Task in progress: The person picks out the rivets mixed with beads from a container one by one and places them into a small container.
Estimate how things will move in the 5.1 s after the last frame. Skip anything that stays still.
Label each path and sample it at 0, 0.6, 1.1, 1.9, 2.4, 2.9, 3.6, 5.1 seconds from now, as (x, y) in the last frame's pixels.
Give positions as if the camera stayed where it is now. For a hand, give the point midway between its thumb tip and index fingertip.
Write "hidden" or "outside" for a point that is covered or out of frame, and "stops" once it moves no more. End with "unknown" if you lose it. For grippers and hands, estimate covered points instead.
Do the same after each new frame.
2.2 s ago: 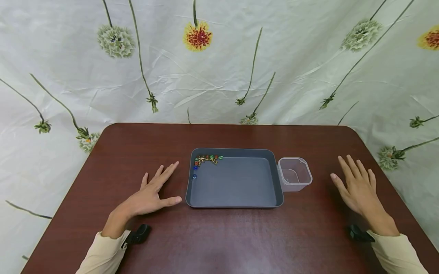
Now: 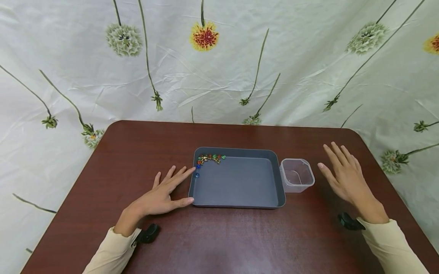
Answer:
right hand: (313, 154) (304, 146) (290, 145) (275, 141) (259, 146) (253, 148) (250, 151) (217, 158)

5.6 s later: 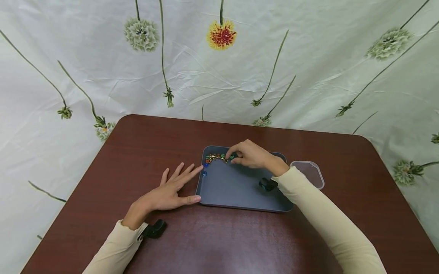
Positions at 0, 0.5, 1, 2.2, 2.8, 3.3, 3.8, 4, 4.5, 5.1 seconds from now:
small gold rivet: (226, 161) (226, 161) (226, 161) (227, 164) (227, 166) (226, 165) (226, 162) (226, 162) (227, 158) (233, 153)

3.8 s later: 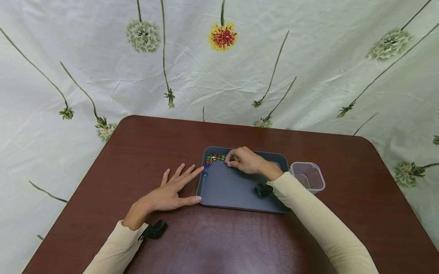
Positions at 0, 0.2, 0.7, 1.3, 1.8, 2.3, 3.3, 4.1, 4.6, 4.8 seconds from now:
small gold rivet: (226, 163) (226, 162) (227, 159) (234, 154) (243, 149) (255, 153) (276, 155) (294, 161) (303, 166) (305, 167)
right hand: (217, 164) (217, 163) (219, 159) (225, 155) (234, 151) (246, 154) (269, 156) (285, 163) (294, 169) (296, 169)

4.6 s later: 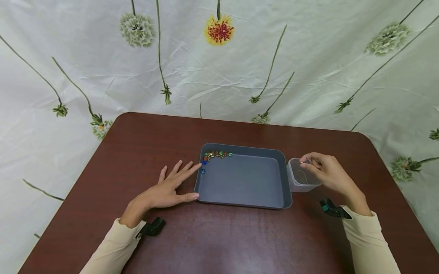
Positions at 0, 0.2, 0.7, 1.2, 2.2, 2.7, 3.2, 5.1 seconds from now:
small gold rivet: (300, 163) (302, 163) (304, 163) (305, 164) (297, 177) stops
right hand: (292, 165) (293, 165) (295, 166) (296, 165) (292, 161) (290, 160) (284, 159) (243, 155)

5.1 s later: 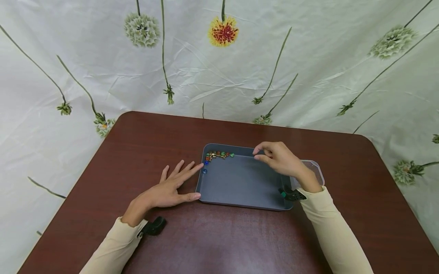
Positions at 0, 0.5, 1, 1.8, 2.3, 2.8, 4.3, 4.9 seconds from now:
small gold rivet: (224, 157) (224, 157) (224, 157) (224, 157) (224, 157) (224, 158) (228, 153) (240, 150)
right hand: (245, 156) (234, 156) (226, 157) (216, 156) (214, 157) (214, 158) (219, 154) (231, 151)

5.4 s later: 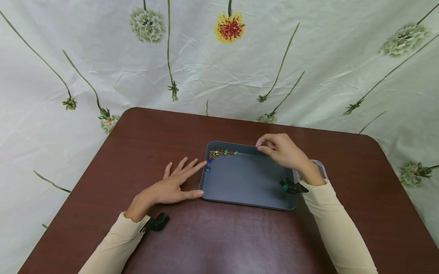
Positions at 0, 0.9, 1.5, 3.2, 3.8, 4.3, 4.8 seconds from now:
small gold rivet: (257, 147) (287, 154) (301, 160) (309, 165) (308, 164) (304, 180) (304, 180)
right hand: (248, 148) (278, 156) (292, 162) (299, 167) (299, 166) (295, 166) (284, 164)

